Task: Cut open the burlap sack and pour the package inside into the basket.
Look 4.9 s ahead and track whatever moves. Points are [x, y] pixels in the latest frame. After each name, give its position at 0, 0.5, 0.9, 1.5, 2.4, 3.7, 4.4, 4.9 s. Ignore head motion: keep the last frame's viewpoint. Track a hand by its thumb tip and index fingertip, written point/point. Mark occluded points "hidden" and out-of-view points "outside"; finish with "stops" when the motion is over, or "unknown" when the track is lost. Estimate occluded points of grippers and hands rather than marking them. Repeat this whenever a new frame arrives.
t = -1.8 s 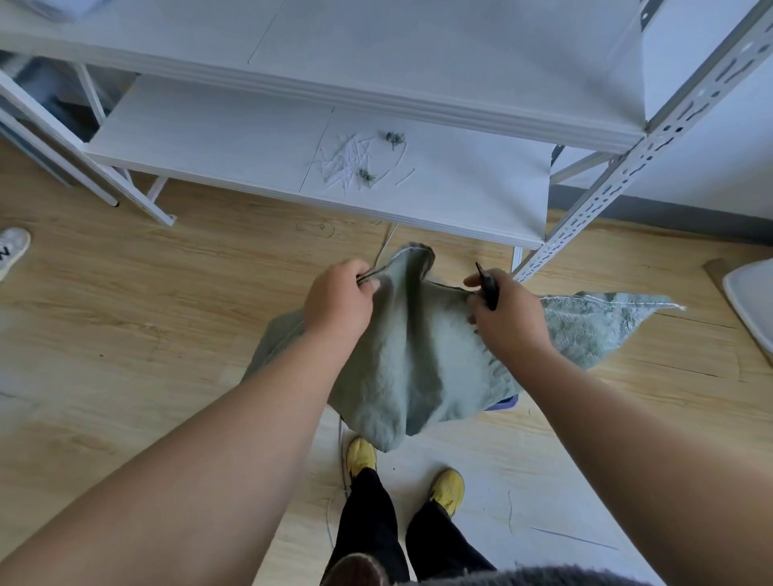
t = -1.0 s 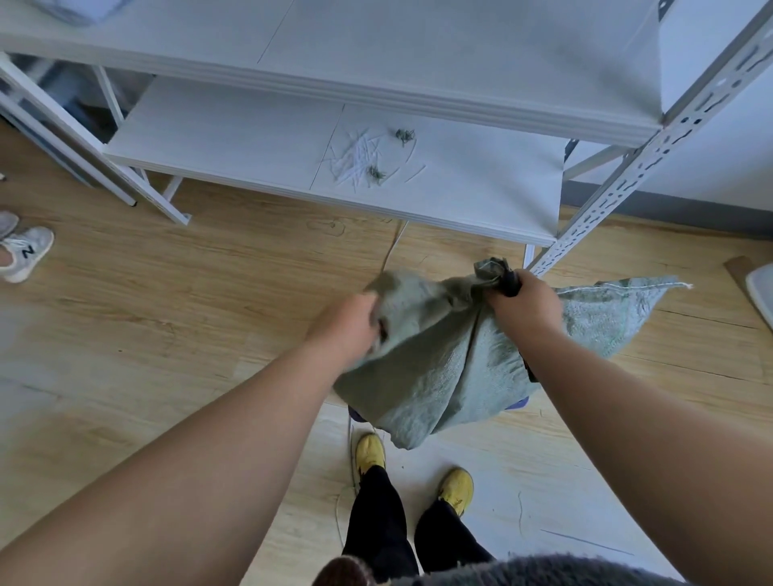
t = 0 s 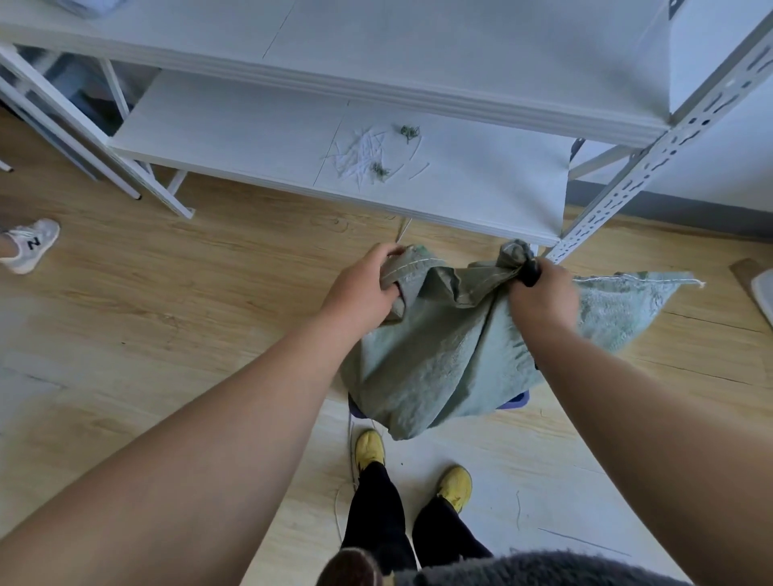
green woven sack: [447, 338] [513, 334] [511, 337] [461, 353] [495, 336] [476, 316] [455, 314] [463, 293]
black utility knife: [529, 274] [649, 279] [610, 262] [568, 323] [596, 248] [528, 256] [520, 263] [523, 299]
left hand: [397, 285]/[406, 248] [482, 274]/[492, 238] [486, 298]/[473, 237] [433, 272]/[424, 281] [464, 278]/[462, 271] [500, 205]/[487, 210] [444, 210]/[436, 220] [418, 280]/[426, 281]
right hand: [528, 285]/[518, 278] [646, 284]/[637, 278] [601, 273]/[594, 264] [548, 343]/[559, 321] [564, 225]/[575, 237] [497, 258]/[502, 247] [495, 277]/[498, 258] [483, 249]/[507, 257]

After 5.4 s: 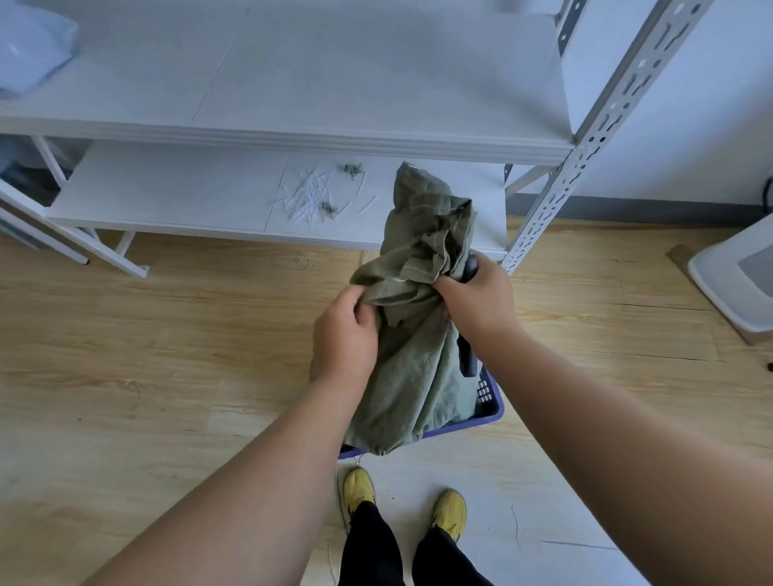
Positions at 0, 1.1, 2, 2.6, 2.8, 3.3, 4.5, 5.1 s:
green woven sack: [411, 320] [394, 343] [418, 301] [408, 320] [401, 326] [390, 330] [397, 278] [507, 230]
black utility knife: [467, 314] [444, 341] [469, 297] [462, 319] [455, 337] [445, 309] [459, 261] [595, 197]
left hand: [367, 305]/[376, 300] [404, 299]/[391, 279] [379, 309]/[381, 310] [418, 365]/[378, 310] [406, 348]/[395, 334] [405, 290]/[400, 290] [369, 252]/[363, 252] [537, 201]/[502, 175]
right hand: [436, 274]/[455, 283] [404, 317]/[418, 320] [441, 265]/[456, 283] [420, 281]/[437, 294] [406, 291]/[420, 306] [411, 320]/[424, 305] [395, 227]/[421, 234] [551, 204]/[554, 168]

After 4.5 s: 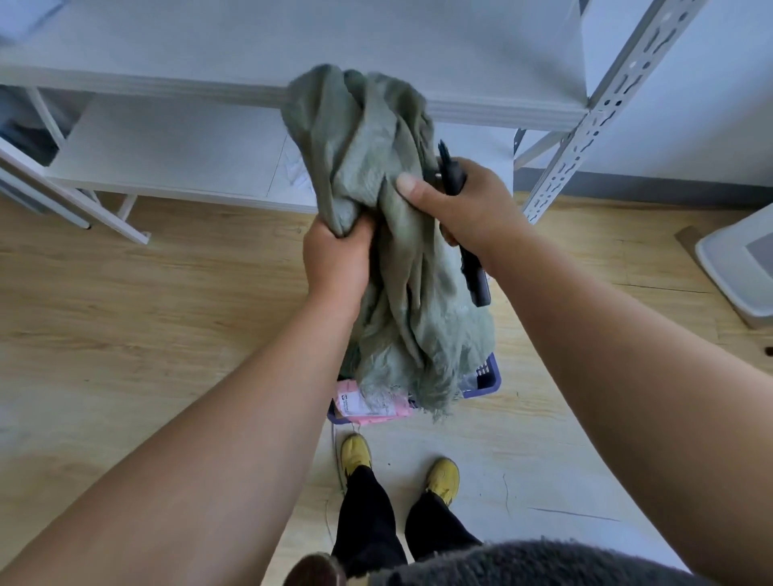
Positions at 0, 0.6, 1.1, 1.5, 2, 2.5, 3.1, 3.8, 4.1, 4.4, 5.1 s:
green woven sack: [399, 236] [513, 180] [510, 216] [411, 166] [429, 209] [370, 231] [374, 152] [539, 23] outside outside outside
black utility knife: [461, 217] [606, 146] [606, 191] [522, 188] [503, 237] [454, 203] [443, 163] outside outside outside [413, 365]
left hand: [371, 208]/[364, 208] [546, 145]/[510, 122] [513, 211]/[483, 172] [471, 298]/[409, 219] [417, 159]/[405, 170] [425, 263]/[381, 246] [360, 105]/[361, 113] [614, 46]/[523, 26] outside outside [157, 452]/[75, 361]
right hand: [397, 179]/[424, 190] [560, 154]/[566, 114] [561, 196]/[570, 150] [461, 165]/[471, 149] [457, 271]/[456, 216] [423, 207]/[418, 192] [392, 181]/[407, 146] outside outside outside [248, 394]/[236, 333]

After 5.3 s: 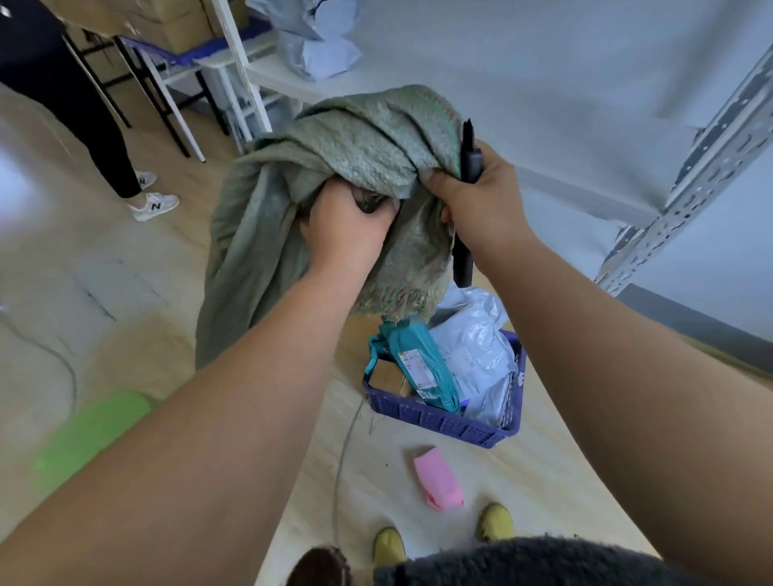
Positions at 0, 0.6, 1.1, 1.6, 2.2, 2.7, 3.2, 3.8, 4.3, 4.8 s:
green woven sack: [344, 169] [667, 263] outside outside [671, 392] [587, 418] [568, 428] stops
black utility knife: [467, 187] outside outside outside [718, 408] [630, 435] [612, 420] [516, 467] [507, 465] [555, 436]
small pink package: [438, 478] [438, 478] [438, 478] [438, 478] [438, 478] [438, 478] [438, 478] [431, 460] [423, 461] [542, 462]
left hand: [402, 188]/[377, 193] [710, 310]/[665, 306] outside [739, 355]/[721, 329] [634, 415]/[635, 395] [572, 432]/[572, 413] [552, 457]/[556, 435] [473, 476]/[470, 464] [472, 491]/[464, 477] [554, 447]/[556, 446]
right hand: [428, 173]/[438, 158] outside outside outside [711, 418]/[709, 400] [621, 441]/[632, 425] [609, 426]/[620, 408] [525, 471]/[520, 469] [515, 468]/[507, 466] [546, 445]/[554, 445]

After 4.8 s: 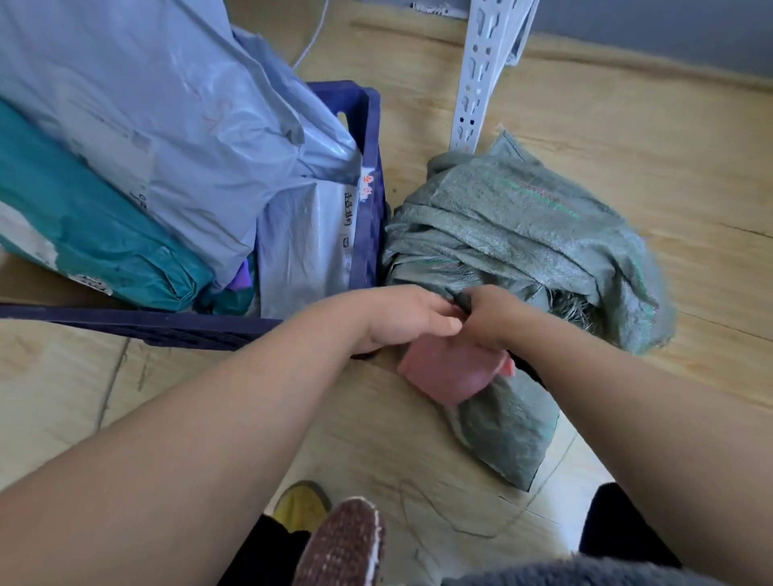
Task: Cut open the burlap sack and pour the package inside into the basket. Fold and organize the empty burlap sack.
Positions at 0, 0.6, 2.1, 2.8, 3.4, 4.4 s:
green woven sack: [519, 266] [519, 266] [519, 266] [519, 266] [519, 266] [551, 291]
black utility knife: [465, 302] [522, 221] [318, 137] [329, 142] [303, 172] [651, 231]
small pink package: [451, 366] [367, 181] [295, 222] [314, 213] [309, 206] [315, 187]
large gray plastic mailer: [163, 133] [163, 133] [190, 149] [131, 164] [154, 142] [216, 190]
left hand: [458, 331]/[468, 326] [343, 182]/[338, 157] [238, 54]/[189, 17] outside [252, 216]/[239, 158] [472, 264]/[424, 211]
right hand: [448, 328]/[463, 325] [467, 187]/[465, 159] [292, 159]/[308, 97] [291, 145]/[321, 120] [273, 202]/[285, 149] [647, 246]/[647, 235]

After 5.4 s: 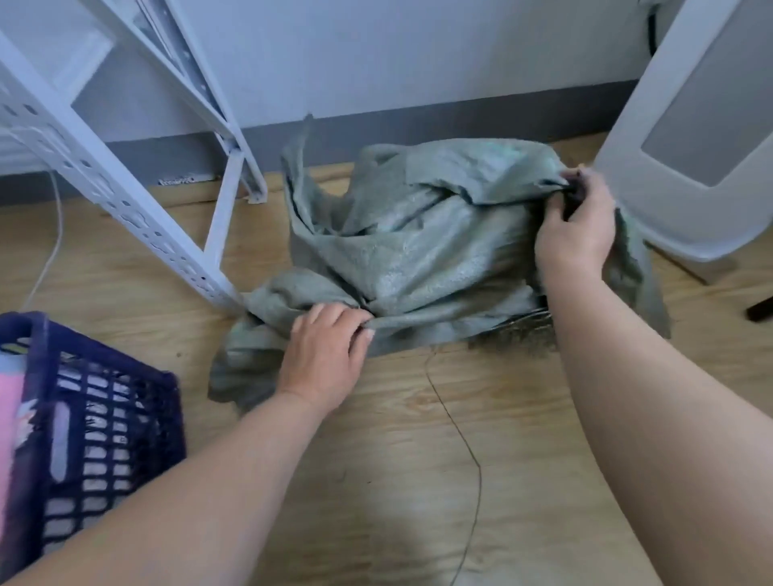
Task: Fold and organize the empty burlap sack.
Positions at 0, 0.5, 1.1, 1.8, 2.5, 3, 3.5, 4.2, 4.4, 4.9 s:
green woven sack: [429, 248] [385, 304] [393, 348] [381, 371] [378, 344] [392, 291] [412, 344] [410, 333] [413, 329] [432, 360]
black utility knife: [568, 199] [409, 281] [373, 376] [454, 292] [488, 202] [484, 351] [471, 407] [566, 455] [536, 419] [571, 401]
left hand: [367, 328]/[370, 313] [326, 387]/[315, 343] [287, 368]/[343, 322] [301, 327]/[340, 295] [266, 213]/[273, 217] [284, 379]/[312, 365] [265, 519]/[283, 515] [265, 349]/[259, 343] [294, 401]/[302, 394] [358, 535]/[354, 536]
right hand: [561, 200]/[563, 182] [378, 292]/[397, 261] [369, 410]/[371, 396] [439, 325]/[424, 312] [491, 222]/[483, 218] [485, 366]/[483, 353] [486, 442]/[491, 435] [523, 377]/[556, 383] [522, 359]/[529, 352] [581, 330]/[603, 326]

